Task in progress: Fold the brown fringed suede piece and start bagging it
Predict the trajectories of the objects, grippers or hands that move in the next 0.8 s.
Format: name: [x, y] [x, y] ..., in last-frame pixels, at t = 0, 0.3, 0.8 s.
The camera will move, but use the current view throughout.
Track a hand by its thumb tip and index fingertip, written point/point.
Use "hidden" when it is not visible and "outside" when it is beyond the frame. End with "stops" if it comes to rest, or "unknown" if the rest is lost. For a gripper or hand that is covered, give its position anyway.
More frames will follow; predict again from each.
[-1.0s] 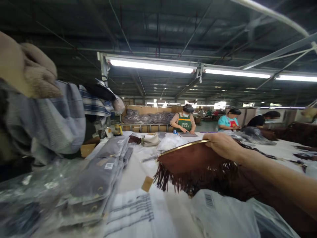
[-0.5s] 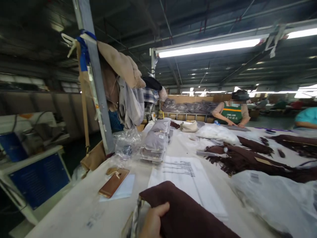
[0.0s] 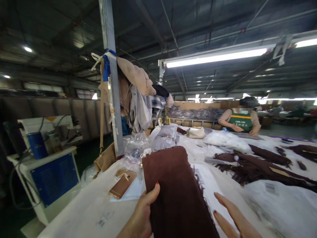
brown fringed suede piece: [176, 193] [181, 197] [180, 198]
left hand: [163, 177]/[169, 176] [167, 185]/[173, 184] [173, 186]/[175, 183]
right hand: [214, 204]/[210, 186] [197, 182]/[188, 177] [198, 181]/[188, 179]

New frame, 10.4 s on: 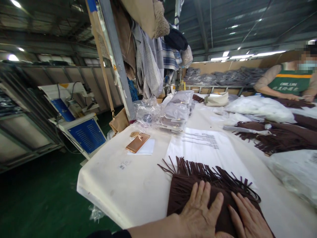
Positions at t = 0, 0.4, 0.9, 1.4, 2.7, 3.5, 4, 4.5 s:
brown fringed suede piece: [208, 205] [208, 210] [201, 208] [205, 202] [200, 175] [201, 177] [205, 187] [202, 210]
left hand: outside/[222, 195] [170, 192]/[170, 195] [179, 200]/[176, 195] [177, 165]/[176, 176] [192, 169]/[204, 174] [193, 166]/[203, 174] [199, 196]/[214, 200] unknown

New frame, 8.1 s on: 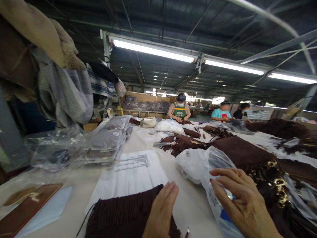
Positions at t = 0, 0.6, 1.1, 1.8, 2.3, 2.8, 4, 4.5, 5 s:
brown fringed suede piece: [130, 217] [118, 228] [118, 228] [121, 226] [124, 232] [131, 230] [128, 226] [125, 230] [120, 236]
small clear plastic sleeve: hidden outside [133, 215] [125, 214] [125, 216] [127, 216] [127, 214] [127, 214] [131, 216]
left hand: [184, 227]/[175, 188] outside [114, 210]/[120, 203] outside/[133, 204] unknown
right hand: [214, 182]/[212, 187] [158, 217]/[161, 234] [146, 197]/[150, 196] [137, 216]/[133, 205] [135, 219]/[134, 206] [136, 219]/[134, 207] [138, 222]/[132, 204] [129, 235]/[128, 209] outside

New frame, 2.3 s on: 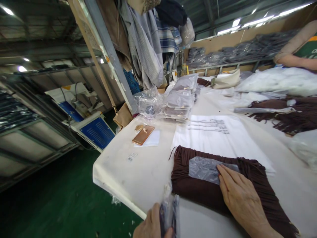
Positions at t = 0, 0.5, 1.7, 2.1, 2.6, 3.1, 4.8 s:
brown fringed suede piece: [223, 188] [229, 190] [228, 188] [223, 185] [222, 188] [219, 184] [218, 192]
small clear plastic sleeve: [211, 171] [213, 172] [215, 171] [215, 171] [221, 175] [221, 175] [216, 191]
right hand: [221, 178]/[218, 167] [222, 179]/[217, 167] [224, 182]/[218, 164] [214, 186]/[213, 166] [209, 201]/[194, 191] [202, 192]/[199, 183] unknown

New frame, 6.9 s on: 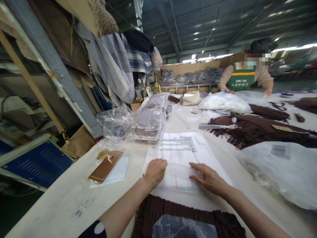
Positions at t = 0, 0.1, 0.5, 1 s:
large translucent printed plastic bag: [182, 160] [182, 160] [183, 163] [187, 167]
left hand: [163, 165]/[164, 168] [156, 167]/[159, 169] [141, 170]/[145, 172] [145, 178]/[147, 168]
right hand: [195, 174]/[190, 165] [211, 175]/[201, 170] [234, 190]/[225, 181] [234, 195]/[233, 192]

